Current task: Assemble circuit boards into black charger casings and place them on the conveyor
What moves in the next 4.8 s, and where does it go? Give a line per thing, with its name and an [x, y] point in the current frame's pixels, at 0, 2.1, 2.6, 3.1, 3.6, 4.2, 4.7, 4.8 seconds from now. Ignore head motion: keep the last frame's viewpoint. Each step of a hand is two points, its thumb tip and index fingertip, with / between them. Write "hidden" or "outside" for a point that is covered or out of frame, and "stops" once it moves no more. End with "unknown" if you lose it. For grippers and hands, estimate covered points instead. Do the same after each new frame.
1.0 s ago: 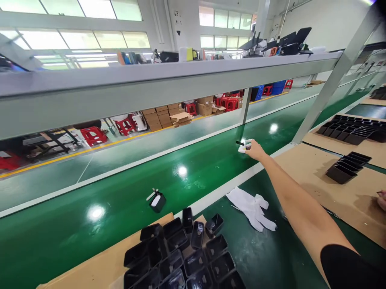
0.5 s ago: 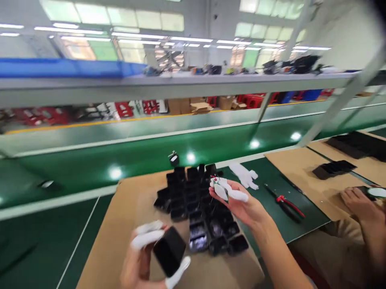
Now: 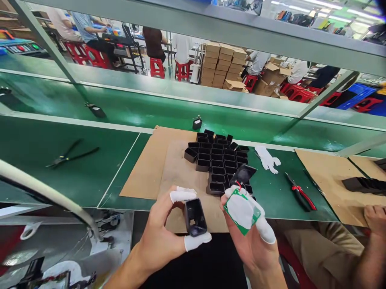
green circuit board with white pad and plug cap: [241, 210] [205, 233] [194, 221] [199, 206] [211, 190] [190, 180] [177, 175] [174, 177]
black charger casing: [195, 217] hidden [195, 233] [199, 226] [205, 212] [206, 212] [176, 187] [174, 188]
right hand: [260, 216]/[239, 191] [196, 261]/[214, 222] [201, 253]/[214, 212] [201, 249]/[215, 209] [212, 230]/[218, 196] [209, 200]/[211, 189] [200, 197]/[200, 191] [199, 199]/[198, 195]

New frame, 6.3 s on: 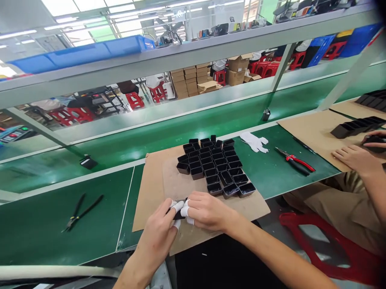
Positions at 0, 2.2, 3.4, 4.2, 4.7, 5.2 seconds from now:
green circuit board with white pad and plug cap: hidden [186, 230] [182, 228] [172, 206] [168, 197] [166, 200]
black charger casing: [180, 210] [180, 231] [182, 232] [182, 221] [173, 209] [168, 207]
left hand: [167, 224]/[174, 223] [184, 234]/[172, 236] [191, 237]/[162, 231] [177, 225]/[182, 220] [178, 215]/[165, 205] [168, 212]/[165, 206]
right hand: [188, 210]/[191, 218] [185, 255]/[205, 214] [180, 255]/[196, 202] [190, 209]/[188, 206] [189, 209]/[187, 204] [192, 207]/[189, 207]

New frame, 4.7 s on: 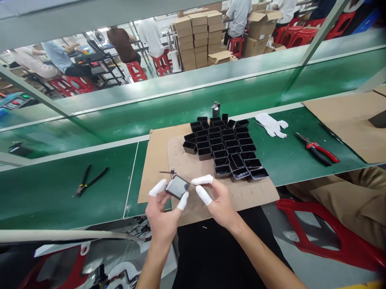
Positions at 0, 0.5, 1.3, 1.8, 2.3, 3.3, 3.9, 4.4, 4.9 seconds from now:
green circuit board with white pad and plug cap: [173, 174] [171, 177] [164, 189] hidden hidden [190, 189] [198, 194] [198, 197] [179, 181]
black charger casing: [177, 187] [172, 184] [164, 187] [174, 174] [170, 176] [178, 203] [189, 213] [189, 214] [167, 193]
left hand: [183, 193]/[169, 182] [172, 188]/[169, 183] [173, 187]/[170, 180] [166, 181]/[174, 173] [174, 180]/[168, 168] [175, 216]/[167, 201] [175, 228]/[178, 215] [166, 229]/[181, 222] [149, 203]/[160, 197]
right hand: [196, 189]/[193, 184] [197, 187]/[194, 186] [198, 187]/[195, 186] [193, 187]/[192, 186] [194, 189]/[192, 186] [194, 206]/[203, 198] [202, 215]/[215, 196] [199, 219]/[213, 192] [174, 200]/[189, 175]

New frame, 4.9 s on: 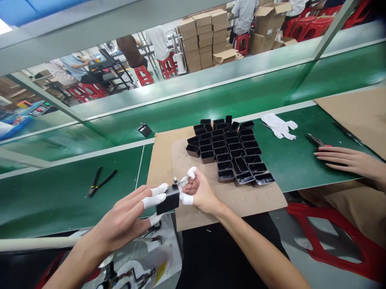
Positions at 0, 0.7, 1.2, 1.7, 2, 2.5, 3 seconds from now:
green circuit board with white pad and plug cap: [180, 186] [184, 183] [186, 184] [189, 182] [189, 182] [192, 183] [176, 182]
black charger casing: [168, 199] [173, 194] [176, 194] [178, 193] [179, 192] [182, 193] [165, 191]
left hand: [151, 209]/[161, 203] [160, 199]/[170, 193] [162, 200]/[172, 195] [163, 199]/[172, 194] [164, 200]/[176, 191] [168, 201]/[177, 193] [161, 202]/[159, 183]
right hand: [174, 206]/[191, 180] [180, 199]/[196, 179] [182, 202]/[194, 179] [186, 201]/[196, 179] [187, 200]/[196, 178] [189, 202]/[199, 179] [190, 188]/[202, 178]

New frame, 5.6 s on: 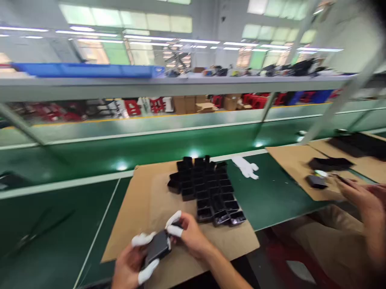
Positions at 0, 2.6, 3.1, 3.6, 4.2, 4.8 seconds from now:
green circuit board with white pad and plug cap: [168, 239] [189, 248] [190, 267] [192, 268] [186, 252] [178, 229]
black charger casing: [157, 248] [179, 253] hidden hidden [180, 252] [157, 220]
red and black pliers: hidden [277, 255] [241, 266] [239, 265] [225, 249] [208, 239]
left hand: [159, 269]/[147, 247] [175, 275]/[170, 239] unknown
right hand: [164, 231]/[169, 227] [287, 262]/[275, 258] outside/[249, 288] outside/[242, 261] [228, 262]/[219, 249] [211, 239]/[222, 247]

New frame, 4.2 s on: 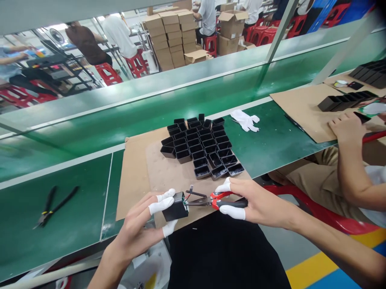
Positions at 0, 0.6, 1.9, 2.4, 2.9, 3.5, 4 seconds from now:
green circuit board with white pad and plug cap: [185, 204] [175, 188] [171, 188] [171, 188] [171, 188] [173, 192] [168, 197]
black charger casing: [174, 207] [154, 183] hidden hidden hidden [146, 187] [146, 190]
red and black pliers: [217, 201] [201, 193] [267, 140] [270, 138] [268, 141] [246, 155] [246, 155]
left hand: [171, 217]/[173, 202] [159, 188]/[152, 177] unknown
right hand: [221, 210]/[214, 199] [206, 192]/[217, 197] [268, 145]/[267, 147] [266, 143]/[267, 146] [261, 149]/[268, 149] [169, 199]/[169, 195] [163, 199]/[167, 194]

